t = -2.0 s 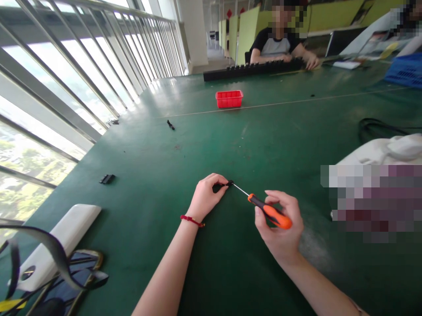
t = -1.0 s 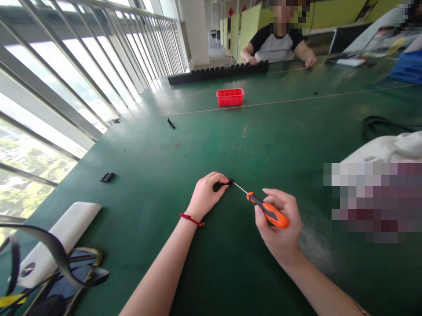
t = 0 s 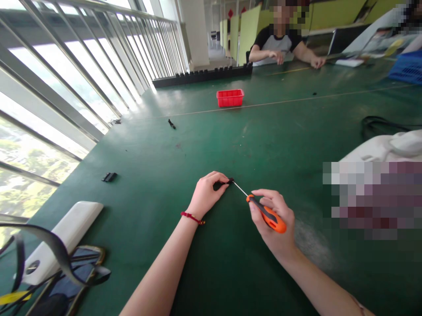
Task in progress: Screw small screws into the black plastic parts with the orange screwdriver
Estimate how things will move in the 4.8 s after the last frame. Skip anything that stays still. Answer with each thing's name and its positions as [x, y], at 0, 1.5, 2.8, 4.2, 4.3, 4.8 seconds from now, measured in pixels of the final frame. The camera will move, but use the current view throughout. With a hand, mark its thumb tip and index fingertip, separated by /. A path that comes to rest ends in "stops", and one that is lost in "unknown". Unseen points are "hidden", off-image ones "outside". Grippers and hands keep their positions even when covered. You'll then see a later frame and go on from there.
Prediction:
orange and black screwdriver: [263, 211] [265, 209] [266, 202] [263, 207] [265, 201] [265, 208]

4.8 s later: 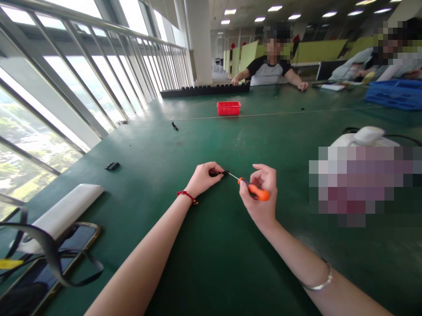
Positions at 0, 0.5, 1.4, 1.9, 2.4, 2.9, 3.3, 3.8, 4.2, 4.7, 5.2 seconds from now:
right hand: [241, 182]/[250, 172] [241, 182]/[246, 178] [244, 181]/[253, 172] [242, 183]/[249, 174] [240, 181]/[245, 176] [242, 185]/[251, 172] [243, 187]/[252, 172] [243, 188]/[244, 181] [245, 181]/[243, 176] [240, 184]/[238, 180] [238, 187]/[236, 183]

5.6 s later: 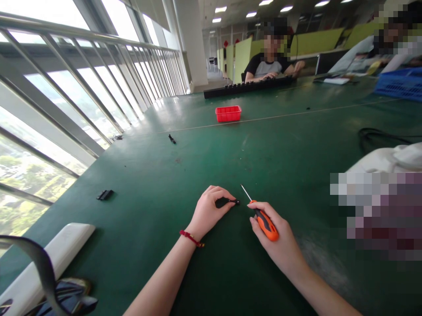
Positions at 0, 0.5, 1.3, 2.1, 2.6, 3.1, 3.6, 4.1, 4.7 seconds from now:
small black plastic part: [227, 202] [231, 200] [232, 205] [236, 209] [235, 208] [230, 205] [131, 207] stops
left hand: [234, 203]/[235, 203] [230, 197]/[232, 196] [232, 210]/[232, 209] [241, 217]/[240, 215] [237, 217]/[238, 215] [234, 208]/[235, 208] [138, 207]/[135, 205] [128, 209]/[125, 207] [134, 209]/[131, 208]

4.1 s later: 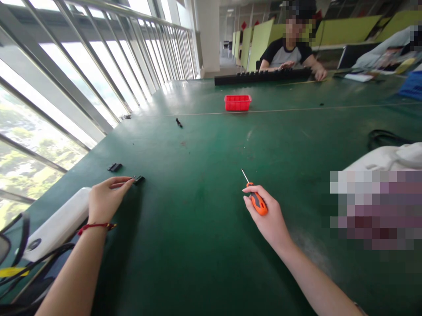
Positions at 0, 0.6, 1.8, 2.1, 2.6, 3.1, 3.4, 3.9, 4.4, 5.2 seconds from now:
orange and black screwdriver: [255, 197] [255, 197] [264, 202] [267, 215] [268, 212] [268, 210] [268, 205] [270, 201] [265, 211] [267, 208]
small black plastic part: [138, 180] [139, 179] [228, 180] stops
left hand: [134, 181]/[132, 180] [140, 181]/[138, 181] [233, 182]/[236, 181] stops
right hand: [245, 199]/[243, 196] [245, 199]/[243, 196] [253, 198]/[253, 190] [258, 207]/[260, 208] [259, 204]/[260, 206] [258, 203]/[260, 204] [256, 200]/[263, 194] [258, 201]/[270, 188] [254, 204]/[266, 191] [255, 203]/[269, 186]

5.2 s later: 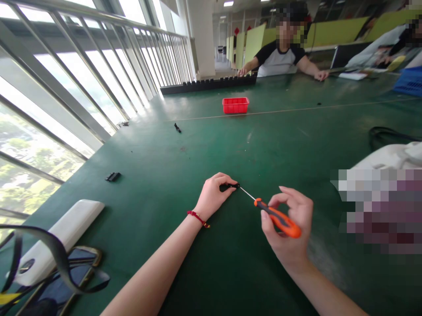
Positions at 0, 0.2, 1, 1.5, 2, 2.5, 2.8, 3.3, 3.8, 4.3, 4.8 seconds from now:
orange and black screwdriver: [274, 215] [274, 217] [273, 218] [273, 214] [277, 209] [273, 217] [273, 209] [274, 215] [271, 220] [271, 218] [274, 206]
right hand: [261, 211]/[276, 192] [261, 209]/[264, 203] [257, 209]/[261, 203] [262, 210]/[269, 198] [263, 212]/[278, 191] [261, 211]/[272, 193] [262, 211]/[272, 195] [259, 211]/[270, 194] [257, 211]/[262, 201] [259, 209]/[264, 200] [261, 205]/[272, 193]

